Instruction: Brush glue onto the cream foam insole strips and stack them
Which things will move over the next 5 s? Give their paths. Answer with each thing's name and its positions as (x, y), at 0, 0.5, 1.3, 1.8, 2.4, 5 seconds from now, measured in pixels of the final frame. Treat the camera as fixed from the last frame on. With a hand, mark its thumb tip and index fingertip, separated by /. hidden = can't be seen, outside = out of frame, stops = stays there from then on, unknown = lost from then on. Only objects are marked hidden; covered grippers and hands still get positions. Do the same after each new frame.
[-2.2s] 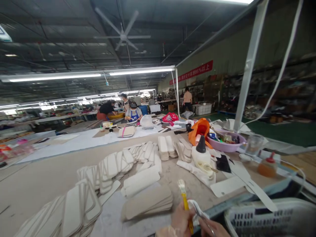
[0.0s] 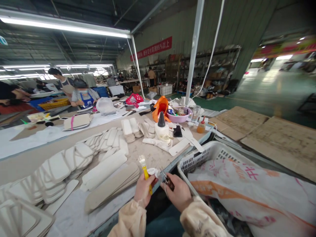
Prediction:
yellow-handled glue brush: (146, 174) (148, 177) (149, 177) (151, 181) (154, 180) hidden
metal scissors: (166, 180) (161, 183) (172, 189) (170, 196) (167, 193) hidden
crumpled white wiping scrap: (155, 172) (155, 176) (160, 176) (160, 183) (161, 181) hidden
left hand: (156, 173)/(153, 170) (159, 176)/(155, 172) (159, 176)/(157, 172) (162, 180)/(159, 178) (165, 181)/(163, 178) unknown
right hand: (164, 184)/(164, 176) (167, 184)/(162, 174) (172, 191)/(164, 186) (167, 185)/(162, 195) (162, 194)/(159, 187) unknown

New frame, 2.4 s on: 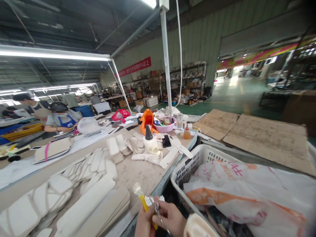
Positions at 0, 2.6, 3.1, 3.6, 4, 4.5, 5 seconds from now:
yellow-handled glue brush: (145, 204) hidden hidden (129, 223) (124, 213) (117, 196) (114, 199)
metal scissors: (160, 216) hidden hidden (165, 158) stops
crumpled white wiping scrap: (155, 201) hidden (152, 167) stops

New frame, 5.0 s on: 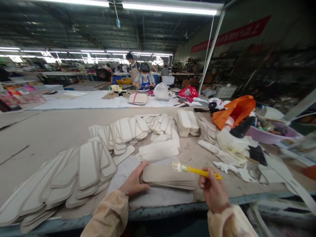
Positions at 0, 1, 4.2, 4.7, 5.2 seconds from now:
yellow-handled glue brush: (196, 171) (178, 171) (254, 156) (255, 154) (258, 161)
right hand: (210, 171)/(204, 171) (183, 165)/(182, 169) (257, 156)/(252, 156) (258, 156)/(253, 154) (259, 163)/(256, 160)

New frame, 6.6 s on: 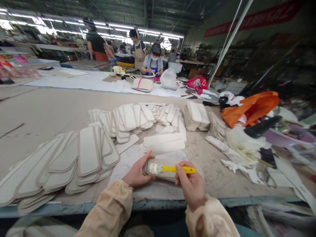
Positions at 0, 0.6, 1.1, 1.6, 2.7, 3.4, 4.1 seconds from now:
yellow-handled glue brush: (172, 169) (194, 172) (220, 178) (167, 165) (203, 170) (212, 174) (235, 178)
right hand: (178, 166)/(179, 167) (200, 168)/(199, 171) (226, 174)/(225, 177) (173, 160)/(171, 163) (212, 166)/(209, 167) (218, 172)/(216, 173) (245, 175)/(242, 176)

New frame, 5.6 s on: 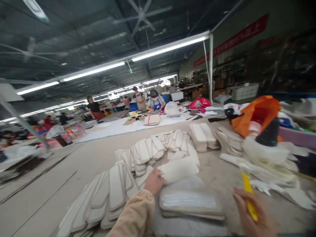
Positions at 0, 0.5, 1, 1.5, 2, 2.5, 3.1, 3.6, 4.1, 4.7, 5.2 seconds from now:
yellow-handled glue brush: hidden (241, 186) (226, 181) (215, 181) (213, 183) (213, 183) (204, 191) (219, 187) (213, 198) (215, 208) (208, 207)
cream foam strip: (178, 169) (177, 171) (187, 194) (184, 197) (184, 199) (183, 199) (180, 198) (183, 192) (180, 195) (178, 201) (171, 198)
beige rounded backing strip: (190, 201) (190, 201) (190, 201) (190, 201) (190, 201) (190, 201) (190, 201) (185, 194) (183, 198) (180, 207) (172, 203)
left hand: (163, 180)/(160, 173) (162, 176)/(163, 177) (162, 184)/(164, 187) (164, 192)/(162, 187) (164, 192)/(163, 188) (164, 192)/(162, 190) (165, 191)/(163, 190) (168, 183)/(164, 182) (166, 171)/(162, 168) (165, 187)/(164, 184) (157, 187)/(154, 182)

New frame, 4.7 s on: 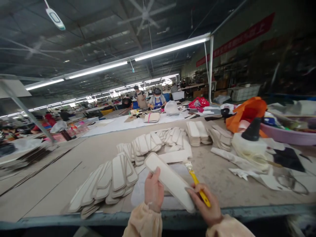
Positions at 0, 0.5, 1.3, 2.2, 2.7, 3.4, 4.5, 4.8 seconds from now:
yellow-handled glue brush: (197, 184) (193, 184) (192, 186) hidden hidden (207, 177) (217, 171) (219, 171)
cream foam strip: (170, 180) (164, 179) (165, 180) (106, 231) hidden hidden hidden hidden
beige rounded backing strip: (170, 182) (165, 180) (165, 181) (107, 232) hidden hidden hidden hidden
beige rounded backing strip: (173, 186) (173, 186) (173, 186) (173, 186) (173, 186) (173, 186) (178, 173) (174, 165)
left hand: (160, 168)/(158, 166) (153, 169)/(151, 165) (154, 169)/(152, 167) (102, 218)/(104, 208) unknown

